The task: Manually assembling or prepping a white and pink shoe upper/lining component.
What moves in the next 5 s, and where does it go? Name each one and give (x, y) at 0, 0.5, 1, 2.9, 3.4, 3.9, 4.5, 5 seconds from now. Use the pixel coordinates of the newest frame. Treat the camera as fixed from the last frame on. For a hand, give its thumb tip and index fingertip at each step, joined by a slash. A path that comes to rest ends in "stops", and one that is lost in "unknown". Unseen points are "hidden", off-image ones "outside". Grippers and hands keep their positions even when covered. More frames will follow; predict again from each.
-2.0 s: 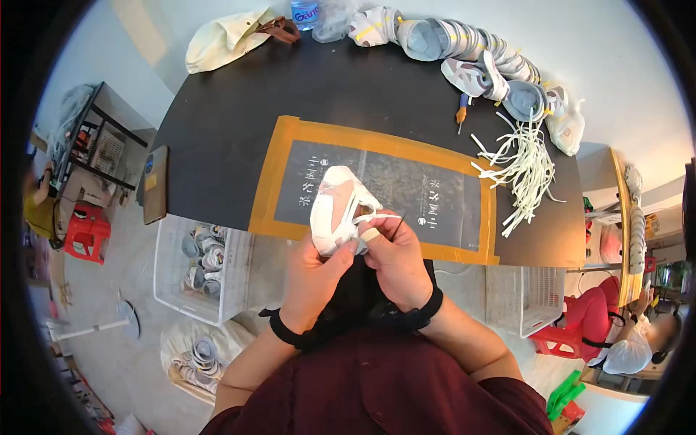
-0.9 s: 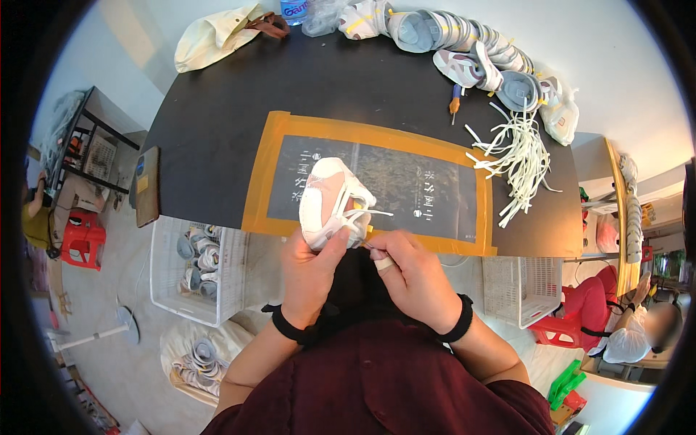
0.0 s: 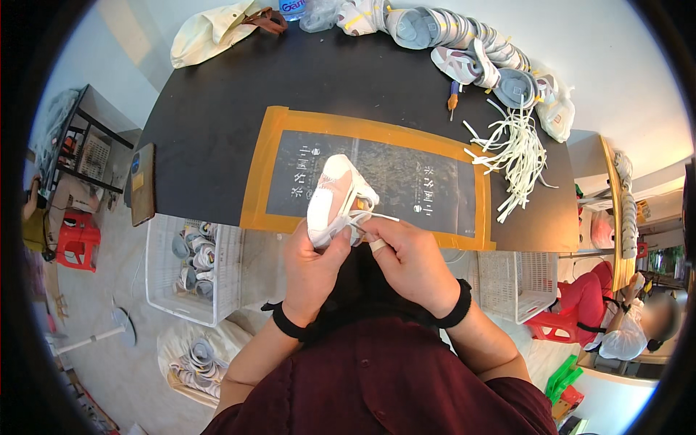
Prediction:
white and pink shoe upper: (338, 200) (344, 196) (338, 189) (332, 190) (327, 187) (329, 189) (333, 188) (351, 214)
green-handled lacing awl: (364, 232) (366, 225) hidden hidden hidden (348, 222) (374, 231) (397, 240)
left hand: (348, 230)/(344, 213) (349, 229)/(343, 219) (339, 229)/(337, 213) (330, 214)/(334, 203) (329, 211)/(330, 196) (325, 212)/(326, 200) (328, 212)/(327, 202) (342, 226)/(346, 208)
right hand: (376, 244)/(365, 227) (377, 234)/(374, 222) (351, 235)/(352, 224) (339, 215)/(345, 209) (340, 214)/(342, 208) (354, 225)/(351, 215) (348, 223)/(352, 216) (388, 241)/(382, 225)

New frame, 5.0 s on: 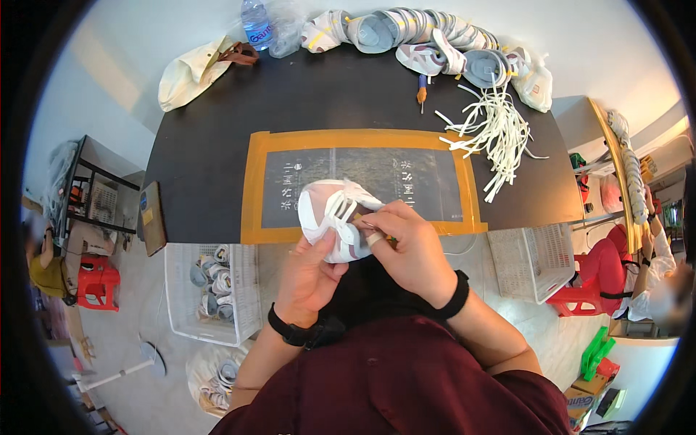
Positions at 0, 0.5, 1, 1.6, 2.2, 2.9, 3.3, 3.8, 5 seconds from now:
white and pink shoe upper: (335, 217) (345, 221) (339, 219) (339, 223) (336, 249) (314, 261) (316, 259) (319, 242) (309, 242)
green-handled lacing awl: (381, 235) (387, 235) (381, 232) (397, 246) (379, 292) (365, 281) (366, 276) (364, 240) hidden
left hand: (329, 230)/(332, 213) (353, 233)/(359, 226) (344, 234)/(352, 228) (317, 240)/(337, 228) (315, 283)/(321, 282) (297, 291)/(310, 297) (296, 288)/(308, 294) (297, 271)/(313, 257) (283, 267)/(302, 236)
right hand: (372, 237)/(364, 223) (376, 239)/(365, 225) (370, 232)/(362, 222) (366, 245)/(355, 227) (376, 282)/(344, 264) (353, 282)/(339, 258) (351, 277)/(340, 257) (360, 245)/(342, 225) (336, 247)/(324, 233)

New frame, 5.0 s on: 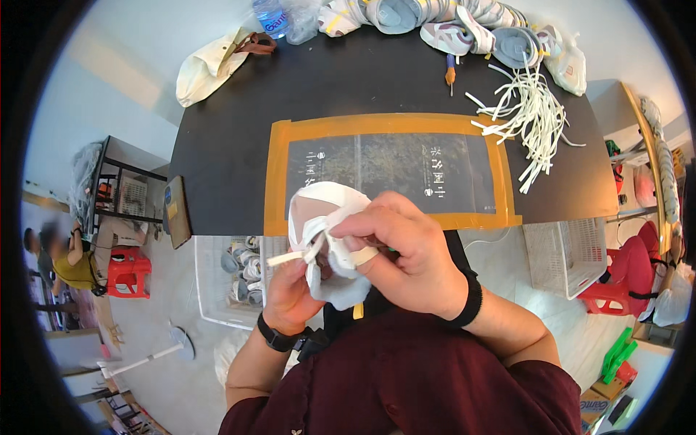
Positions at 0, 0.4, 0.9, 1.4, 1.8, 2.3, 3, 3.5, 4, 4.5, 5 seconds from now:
white and pink shoe upper: (329, 237) (327, 228) (361, 206) (366, 209) (360, 199) (354, 164) (356, 164) (357, 163) (361, 163) (352, 163) (352, 186)
green-handled lacing awl: hidden hidden (389, 236) (398, 233) (398, 229) (378, 191) (378, 190) (378, 191) (378, 191) (379, 192) (402, 209)
left hand: (303, 261)/(325, 229) (320, 263)/(333, 223) (355, 241)/(362, 216) (360, 239)/(367, 223) (358, 232)/(356, 217) (354, 190)/(354, 182) (357, 191)/(355, 186) (358, 191)/(356, 186) (359, 195)/(356, 185) (355, 185)/(356, 174) (358, 201)/(361, 186)
right hand: (356, 244)/(341, 230) (350, 229)/(331, 215) (397, 234)/(383, 221) (401, 237)/(392, 230) (394, 238)/(406, 222) (388, 199)/(383, 189) (390, 202)/(381, 187) (391, 203)/(378, 187) (377, 206)/(372, 197) (387, 205)/(381, 188) (386, 216)/(373, 195)

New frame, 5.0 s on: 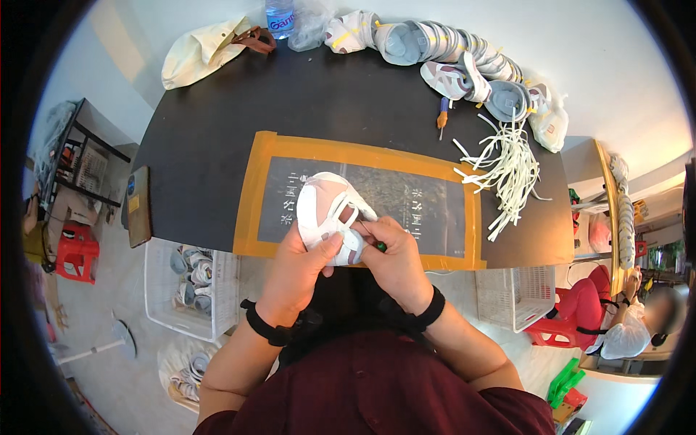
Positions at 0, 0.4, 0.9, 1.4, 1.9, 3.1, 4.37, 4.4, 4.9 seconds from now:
white and pink shoe upper: (332, 216) (330, 222) (325, 219) (325, 216) (328, 231) (360, 280) (346, 255) (345, 254) (349, 260)
green-handled lacing awl: (377, 245) (376, 239) (374, 245) (371, 251) (382, 231) hidden (426, 299) (436, 294) (425, 273)
left hand: (339, 234)/(342, 218) (344, 235)/(350, 222) (330, 225)/(338, 222) (325, 218)/(332, 218) (317, 241)/(317, 232) (341, 277)/(354, 257) (319, 258)/(335, 242) (314, 257)/(331, 240) (309, 236)/(338, 234)
right hand: (360, 249)/(350, 227) (357, 244)/(349, 229) (355, 253)/(358, 239) (362, 258)/(359, 246) (398, 238)/(397, 221) (397, 283)/(392, 282) (419, 277)/(415, 268) (424, 273)/(421, 262) (394, 240)/(373, 237)

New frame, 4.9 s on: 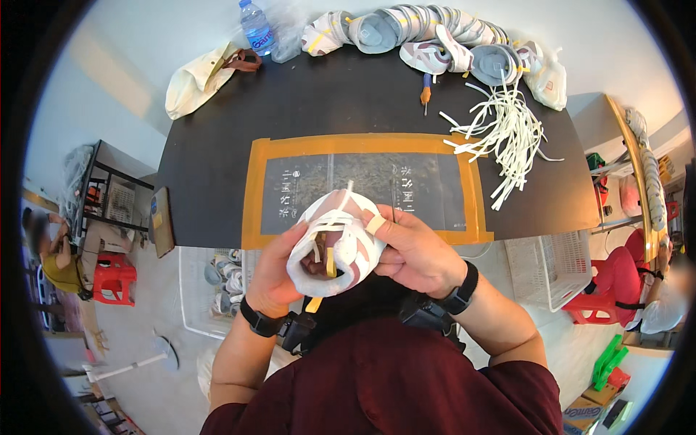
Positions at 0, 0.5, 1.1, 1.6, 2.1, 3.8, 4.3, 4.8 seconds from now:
white and pink shoe upper: (336, 241) (341, 243) (349, 253) (346, 255) (340, 234) (336, 230) (335, 227) (333, 263)
green-handled lacing awl: (413, 247) (393, 222) (410, 226) (400, 230) (375, 195) (363, 250) (374, 244) (372, 239)
left hand: (298, 223)/(328, 219) (313, 233)/(335, 217) (319, 245)/(309, 211) (307, 245)/(300, 215) (300, 249)/(306, 234) (331, 238)/(339, 231) (327, 236)/(334, 231) (273, 252)/(315, 244)
right hand: (373, 216)/(356, 216) (365, 218)/(350, 215) (387, 230)/(365, 225) (377, 230)/(362, 230) (342, 203)/(344, 201) (367, 249)/(354, 241) (364, 243)/(354, 235) (354, 231)/(347, 239)

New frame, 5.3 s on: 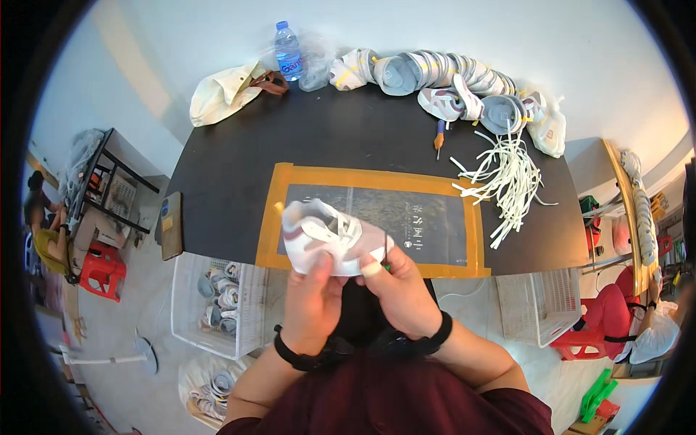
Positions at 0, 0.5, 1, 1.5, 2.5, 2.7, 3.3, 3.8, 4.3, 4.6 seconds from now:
white and pink shoe upper: (332, 239) (346, 289) (346, 283) (343, 280) (331, 226) (330, 226) (341, 225) (339, 227) (338, 229) (335, 239)
green-handled lacing awl: (386, 260) (391, 279) (391, 275) (389, 278) (363, 247) (362, 245) hidden hidden (412, 197) (373, 228)
left hand: (323, 258)/(328, 232) (342, 298)/(352, 247) (344, 286)/(348, 261) (347, 287)/(346, 259) (342, 242)/(338, 221) (342, 242)/(339, 221) (347, 245)/(346, 233) (349, 243)/(350, 235) (334, 235)/(336, 221) (330, 243)/(329, 223)
right hand: (372, 247)/(366, 247) (362, 291)/(359, 283) (363, 286)/(371, 284) (361, 285)/(366, 283) (367, 253)/(362, 242) (367, 251)/(361, 244) (366, 247)/(369, 242) (356, 249)/(362, 242) (390, 215)/(387, 212) (358, 234)/(350, 224)

